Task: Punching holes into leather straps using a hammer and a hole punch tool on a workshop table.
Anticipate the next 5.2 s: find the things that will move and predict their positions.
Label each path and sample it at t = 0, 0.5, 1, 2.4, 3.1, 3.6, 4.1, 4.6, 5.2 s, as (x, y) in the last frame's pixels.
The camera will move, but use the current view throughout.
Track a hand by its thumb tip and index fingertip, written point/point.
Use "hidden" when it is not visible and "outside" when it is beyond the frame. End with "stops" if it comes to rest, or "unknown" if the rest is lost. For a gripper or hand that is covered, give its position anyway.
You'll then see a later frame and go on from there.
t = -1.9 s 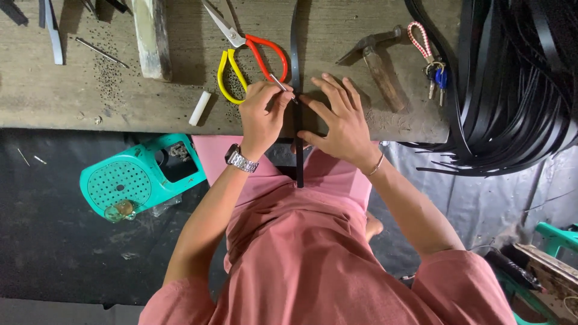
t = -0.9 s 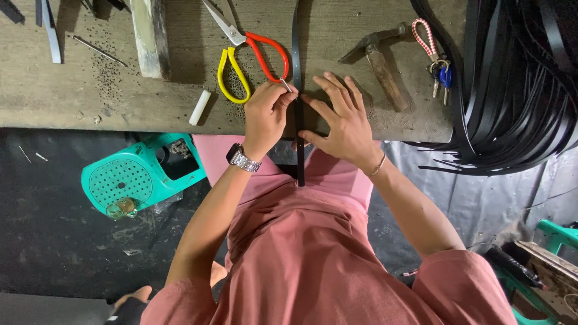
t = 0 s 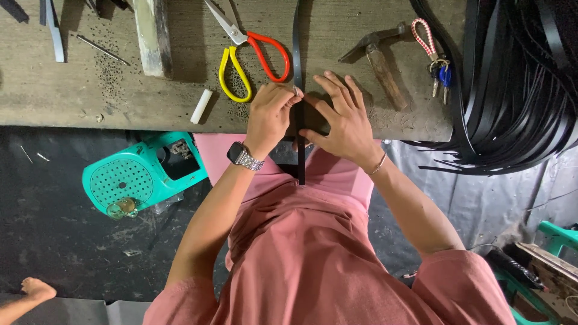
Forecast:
metal hole punch: (297, 92) (298, 93) (301, 96) (275, 82) (289, 88) (294, 92) (297, 93) stops
wooden-handled hammer: (380, 66) (388, 62) (336, 106) (383, 63) (383, 63) (383, 63) (383, 63) (334, 102) (373, 73)
left hand: (296, 92)/(301, 98) (293, 94)/(302, 99) (294, 97)/(301, 103) (276, 83)/(283, 89) (293, 91)/(298, 96) (294, 93)/(301, 98) stops
right hand: (296, 129)/(304, 97) (384, 78)/(398, 67) (336, 126)/(353, 113) (291, 125)/(299, 97) (291, 130)/(302, 95) (292, 130)/(303, 97) (380, 81)/(400, 69) (334, 123)/(351, 116) (372, 91)/(385, 85)

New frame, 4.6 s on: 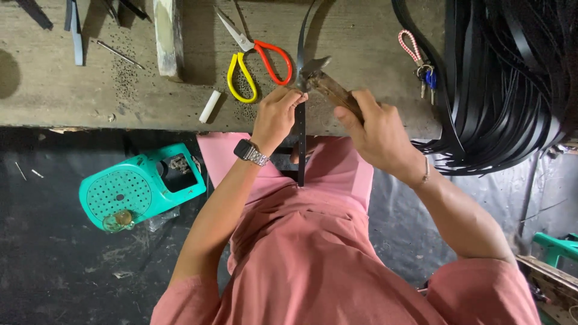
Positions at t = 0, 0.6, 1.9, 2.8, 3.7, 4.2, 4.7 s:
metal hole punch: (303, 96) (302, 93) (292, 86) (294, 87) (299, 90) (303, 92) (303, 99)
wooden-handled hammer: (336, 92) (369, 70) (371, 67) (371, 67) (371, 67) (371, 67) (337, 97)
right hand: (337, 110)/(351, 107) (369, 85)/(380, 81) (298, 124)/(305, 95) (297, 123)/(305, 96) (296, 123)/(307, 99) (368, 80)/(385, 71) (337, 115)/(354, 114)

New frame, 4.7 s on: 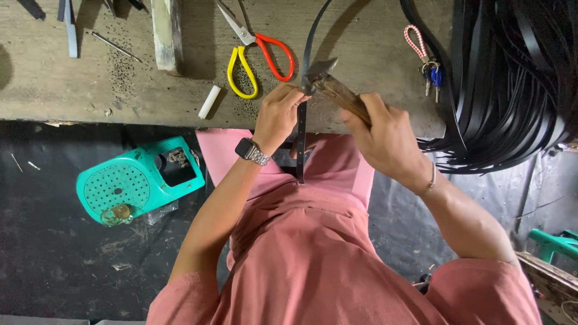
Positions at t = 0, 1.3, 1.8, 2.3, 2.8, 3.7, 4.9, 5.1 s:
metal hole punch: (305, 96) (289, 77) (286, 76) (285, 76) (290, 78) (286, 76) (292, 80) (298, 83)
wooden-handled hammer: (341, 95) (374, 62) stops
black leather strap: (303, 106) (299, 91) (298, 89) (300, 90) (307, 90) (303, 88) stops
left hand: (301, 93)/(306, 99) (293, 83)/(296, 91) (292, 80)/(295, 82) (290, 80)/(295, 81) (295, 84)/(298, 85) (294, 83)/(295, 83) (297, 87)/(298, 85) (300, 88)/(300, 90)
right hand: (341, 114)/(359, 112) (300, 105)/(304, 87) (297, 110)/(304, 84) (303, 121)/(306, 87) (305, 123)/(308, 79) (299, 120)/(303, 71) (301, 125)/(299, 76) (296, 121)/(303, 77)

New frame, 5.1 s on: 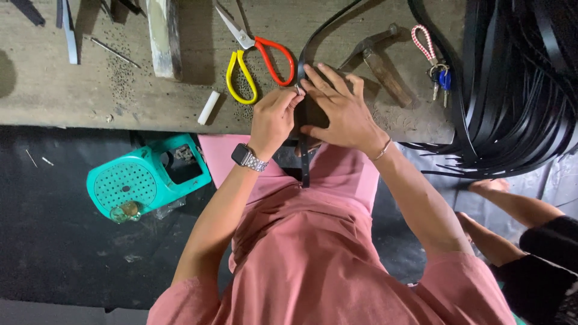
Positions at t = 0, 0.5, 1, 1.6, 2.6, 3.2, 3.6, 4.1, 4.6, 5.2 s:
metal hole punch: (298, 89) (300, 91) (302, 93) (303, 94) (285, 78) (290, 81) (293, 81) (296, 83) (299, 85) (303, 88)
wooden-handled hammer: (381, 66) (375, 70) (341, 106) (379, 66) (379, 67) (379, 67) (379, 67) (379, 67) (380, 65) (338, 98)
left hand: (300, 95)/(301, 97) (299, 96)/(300, 99) (300, 98)/(303, 100) (299, 99)/(303, 100) (289, 81)/(293, 79) (296, 83)/(303, 83) (294, 85)/(302, 84) (297, 87)/(303, 88) (294, 88)/(304, 90) (298, 92)/(305, 92)
right hand: (298, 128)/(304, 84) (372, 84)/(384, 69) (334, 126)/(346, 107) (378, 83)/(390, 62) (296, 118)/(305, 82) (300, 119)/(305, 79) (300, 119)/(304, 79) (300, 120)/(305, 81) (379, 80)/(395, 66) (334, 118)/(349, 107)

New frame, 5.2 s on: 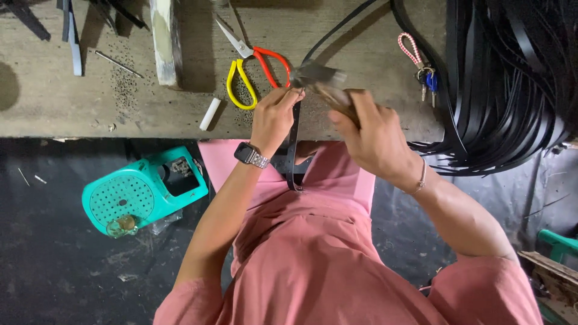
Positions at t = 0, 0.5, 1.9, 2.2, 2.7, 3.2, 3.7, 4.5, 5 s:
metal hole punch: (300, 91) (300, 89) (291, 72) (293, 70) (296, 72) (300, 77) (304, 80) stops
wooden-handled hammer: (335, 97) (370, 71) (386, 63) (386, 63) (386, 63) (386, 63) (384, 66) (363, 70) (380, 62)
black leather strap: (296, 103) (297, 98) (302, 79) stops
left hand: (295, 96)/(302, 96) (297, 94)/(302, 94) (295, 74)/(301, 75) (297, 72)/(303, 73) (297, 74)/(303, 74) (291, 79)/(299, 77) (294, 83)/(305, 83) (297, 85)/(304, 85) (299, 84)/(306, 85)
right hand: (332, 115)/(345, 105) (366, 85)/(381, 79) (292, 110)/(304, 75) (292, 109)/(304, 76) (293, 108)/(304, 77) (294, 110)/(306, 78) (379, 76)/(395, 63) (349, 91)/(369, 71) (379, 77)/(386, 53)

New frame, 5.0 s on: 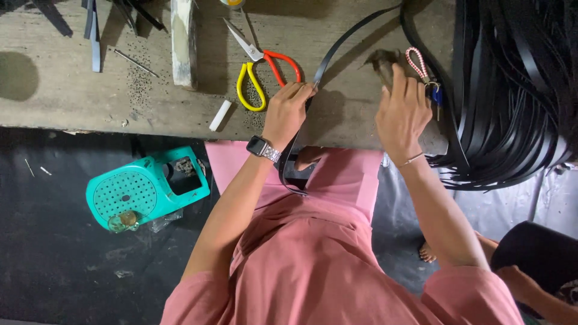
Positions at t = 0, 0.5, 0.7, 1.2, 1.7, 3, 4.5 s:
metal hole punch: (314, 86) (286, 70) (271, 57) (255, 67) (241, 73) stops
black leather strap: (314, 88) (313, 86) (314, 85) (327, 87) (323, 94) (352, 113) (364, 111)
left hand: (307, 92)/(314, 92) (285, 75)/(296, 80) (279, 64)/(287, 73) (255, 80)/(250, 75) (293, 141)/(282, 137) (322, 171)/(325, 164) (316, 179)/(316, 181)
right hand: (386, 89)/(393, 66) (300, 110)/(313, 89) (301, 110)/(313, 85) (321, 92)/(334, 70) (333, 121)/(334, 113) (273, 148)/(277, 106) (397, 74)/(399, 49)

